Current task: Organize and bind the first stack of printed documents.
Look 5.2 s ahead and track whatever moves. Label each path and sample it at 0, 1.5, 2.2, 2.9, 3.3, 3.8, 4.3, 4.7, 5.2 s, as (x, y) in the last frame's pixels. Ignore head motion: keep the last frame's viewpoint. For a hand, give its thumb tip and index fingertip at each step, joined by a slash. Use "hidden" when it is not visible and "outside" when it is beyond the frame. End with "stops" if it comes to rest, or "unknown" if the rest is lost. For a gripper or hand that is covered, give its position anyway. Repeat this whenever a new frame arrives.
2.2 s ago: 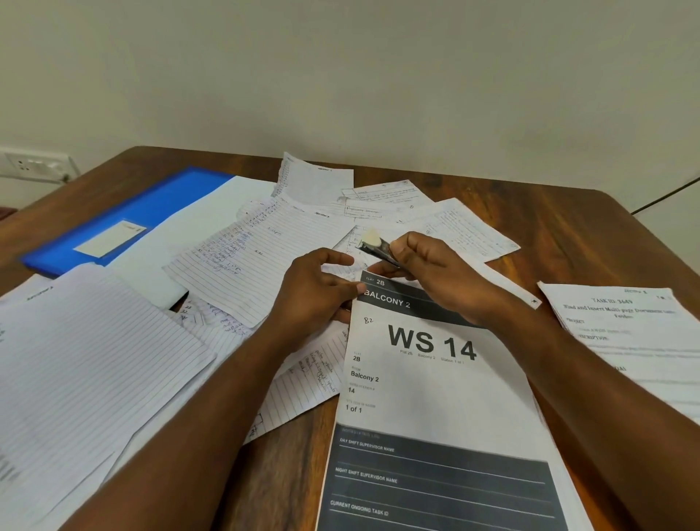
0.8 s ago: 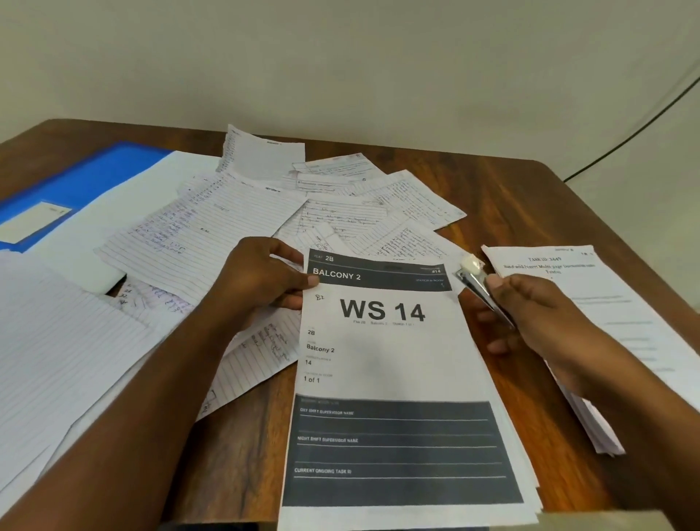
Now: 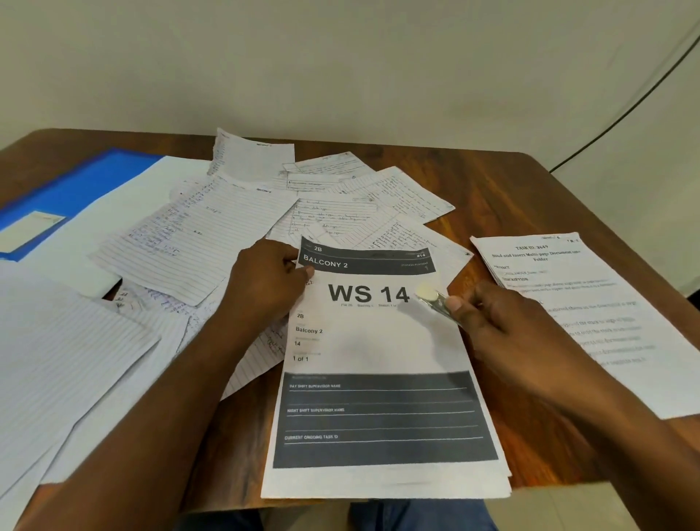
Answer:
WS 14 printed document stack: (377, 356) (366, 171) (356, 171) (354, 203) (357, 269) (361, 306) (314, 318) (309, 343) (313, 353)
small cream and metal stapler: (440, 303) hidden (507, 303) (507, 303) (507, 303) (507, 303) (507, 303) (507, 303) (487, 292)
left hand: (309, 264)/(312, 267) (311, 172)/(295, 159) (315, 212)/(293, 200) (314, 231)/(303, 206) (289, 178)/(297, 176) (310, 205)/(317, 207) (329, 221)/(321, 217) (345, 233)/(342, 231) (367, 257)/(365, 266)
right hand: (448, 300)/(463, 327) (425, 166)/(440, 162) (384, 206)/(410, 207) (392, 234)/(418, 222) (392, 268)/(398, 244) (424, 222)/(419, 219) (406, 258)/(423, 241) (396, 315)/(405, 288) (452, 311)/(484, 276)

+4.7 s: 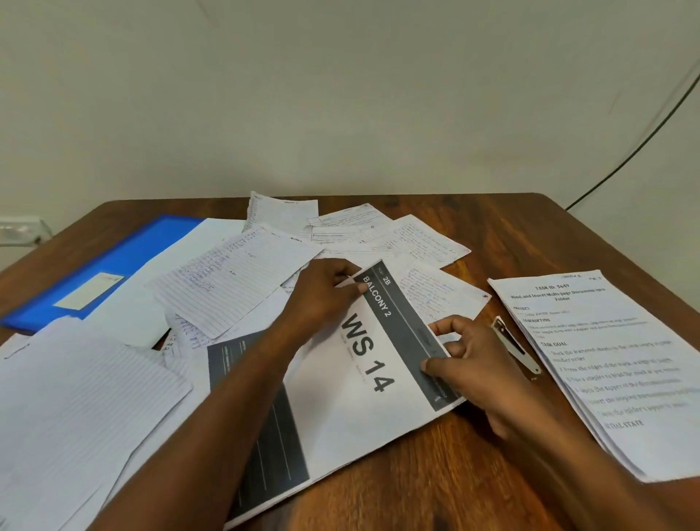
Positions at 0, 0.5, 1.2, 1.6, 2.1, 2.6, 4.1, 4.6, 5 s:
WS 14 printed document stack: (334, 389) (337, 399) (338, 414) stops
small cream and metal stapler: (515, 345) (500, 337) (459, 328) (451, 328) (453, 325) (442, 326) (436, 328) stops
left hand: (365, 282)/(361, 280) (386, 303)/(384, 312) (400, 325)/(398, 330) (400, 326)/(398, 332) (402, 327)/(399, 330) (403, 327)/(397, 332) (405, 329)/(400, 334) (410, 321)/(407, 335) (422, 316)/(394, 340)
right hand: (415, 361)/(423, 334) (472, 356)/(502, 319) (467, 338)/(454, 320) (458, 328)/(439, 333) (459, 323)/(444, 332) (442, 315)/(439, 333) (443, 324)/(434, 331) stops

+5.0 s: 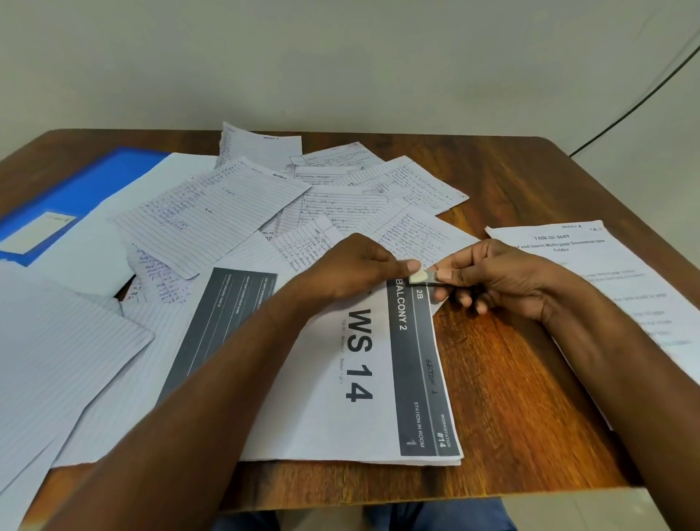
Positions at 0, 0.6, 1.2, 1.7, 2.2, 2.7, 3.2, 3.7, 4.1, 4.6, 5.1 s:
WS 14 printed document stack: (323, 367) (323, 366) (324, 365) (326, 363) (325, 363) (331, 349) (363, 311) (400, 268) (403, 277) (485, 267) (633, 309)
small cream and metal stapler: (433, 279) (431, 280) (450, 274) (496, 283) (496, 302) hidden hidden hidden hidden hidden hidden
left hand: (416, 265)/(384, 291) (416, 267)/(405, 279) (399, 277)/(401, 281) (402, 276)/(401, 282) (397, 276)/(397, 280) (385, 248)/(382, 256) (312, 186)/(311, 194) (319, 256)/(329, 244) (326, 274)/(331, 270) (392, 251)/(395, 241) (541, 295)/(531, 286)
right hand: (441, 276)/(428, 282) (435, 278)/(427, 284) (459, 275)/(449, 276) (500, 292)/(504, 283) (481, 312)/(499, 293) (468, 286)/(484, 302) (438, 295)/(445, 279) (457, 256)/(459, 234) (461, 263)/(470, 239) (546, 247)/(559, 231) (691, 283)/outside

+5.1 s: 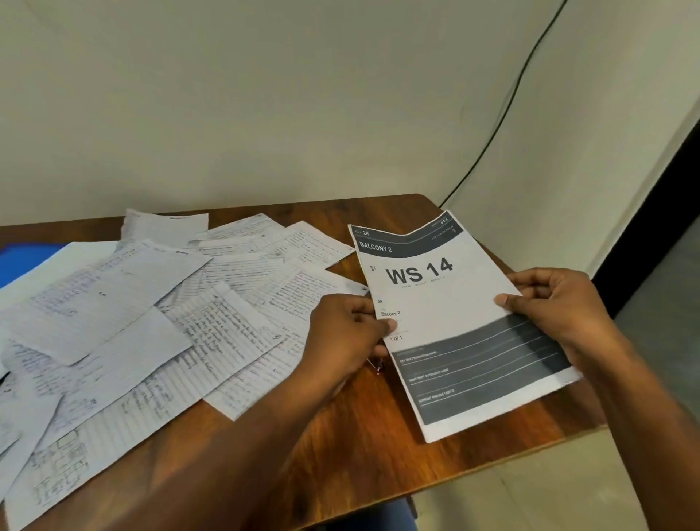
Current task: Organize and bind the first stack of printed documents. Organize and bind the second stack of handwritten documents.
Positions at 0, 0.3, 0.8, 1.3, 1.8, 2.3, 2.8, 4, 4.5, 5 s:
WS 14 printed document stack: (451, 323) (461, 321) (460, 331) (463, 337) (464, 336) (461, 335) (449, 323) stops
lined sheet with blue handwritten list: (98, 299) (98, 299) (98, 299) (98, 299) (98, 299) (98, 299) (98, 299) (98, 299) (98, 299) (152, 299)
creased lined sheet with handwritten answers: (98, 374) (98, 374) (98, 374) (98, 374) (98, 374) (98, 374) (98, 374) (111, 364) (120, 362) (117, 368)
long lined sheet with black writing and diagrams: (153, 389) (153, 389) (153, 389) (153, 389) (153, 389) (153, 389) (153, 389) (153, 389) (153, 389) (190, 359)
left hand: (391, 323)/(385, 317) (416, 324)/(404, 311) (410, 335)/(400, 304) (415, 338)/(410, 314) (414, 341)/(410, 321) (414, 336)/(411, 319) (360, 305)/(338, 284) (169, 327)/(135, 306) (182, 334)/(147, 309) (209, 348)/(183, 310)
right hand: (494, 296)/(502, 279) (505, 291)/(515, 276) (501, 299)/(513, 287) (501, 307)/(525, 303) (507, 309)/(526, 307) (499, 310)/(519, 306) (386, 305)/(416, 282) (263, 294)/(251, 288) (279, 288)/(260, 285) (231, 323)/(236, 297)

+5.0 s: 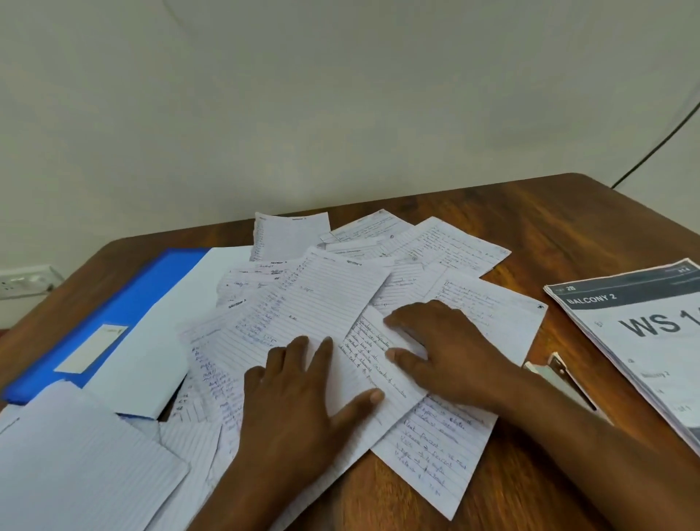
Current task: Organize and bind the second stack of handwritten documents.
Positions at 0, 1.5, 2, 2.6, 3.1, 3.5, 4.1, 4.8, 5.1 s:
lined sheet with blue handwritten list: (301, 317) (325, 349) (348, 373) (376, 357) (383, 360) (385, 363) (383, 363) (382, 365) (404, 363)
creased lined sheet with handwritten answers: (273, 394) (240, 336) (246, 362) (275, 387) (284, 395) (279, 387) (266, 362) (249, 333) (312, 349)
long lined sheet with black writing and diagrams: (355, 400) (378, 416) outside stops
left hand: (377, 388)/(331, 329) (323, 352)/(258, 318) (311, 343)/(290, 346) (309, 347)/(284, 330) (269, 349)/(172, 325) (232, 340)/(180, 302) (219, 326)/(215, 317) (193, 314)/(186, 305) (259, 323)/(248, 307)
right hand: (387, 350)/(385, 315) (381, 360)/(369, 327) (392, 337)/(400, 338) (378, 373)/(381, 328) (383, 371)/(387, 329) (380, 369)/(378, 319) (380, 369)/(379, 322) (378, 370)/(377, 319) (389, 326)/(375, 318)

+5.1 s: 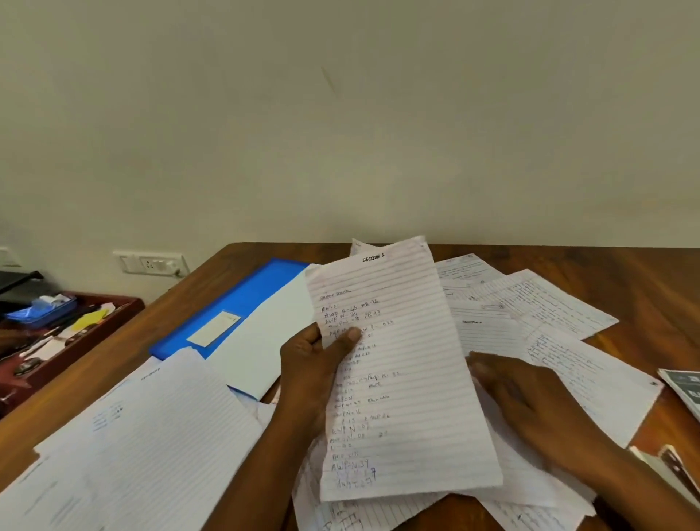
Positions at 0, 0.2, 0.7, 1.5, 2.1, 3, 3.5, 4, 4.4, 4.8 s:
lined sheet with blue handwritten list: (503, 405) (551, 450) (551, 450) (531, 419) (520, 416) (523, 444) (523, 445) (536, 449) (532, 444) (528, 428)
creased lined sheet with handwritten answers: (399, 372) (424, 393) (445, 434) (426, 422) (406, 417) (405, 420) (410, 426) (408, 427) (414, 432) (411, 435)
left hand: (360, 338)/(350, 321) (388, 354)/(382, 335) (410, 356)/(403, 340) (380, 349)/(378, 338) (364, 344)/(362, 335) (365, 346)/(364, 339) (372, 348)/(370, 342) (376, 350)/(373, 342) (377, 354)/(379, 343) (379, 358)/(381, 341)
right hand: (489, 368)/(465, 358) (513, 330)/(488, 329) (492, 361)/(490, 339) (512, 349)/(525, 336) (503, 376)/(525, 338) (508, 359)/(513, 362) (509, 357)/(501, 338) (506, 353)/(495, 337) (509, 346)/(496, 328) (523, 337)/(511, 320)

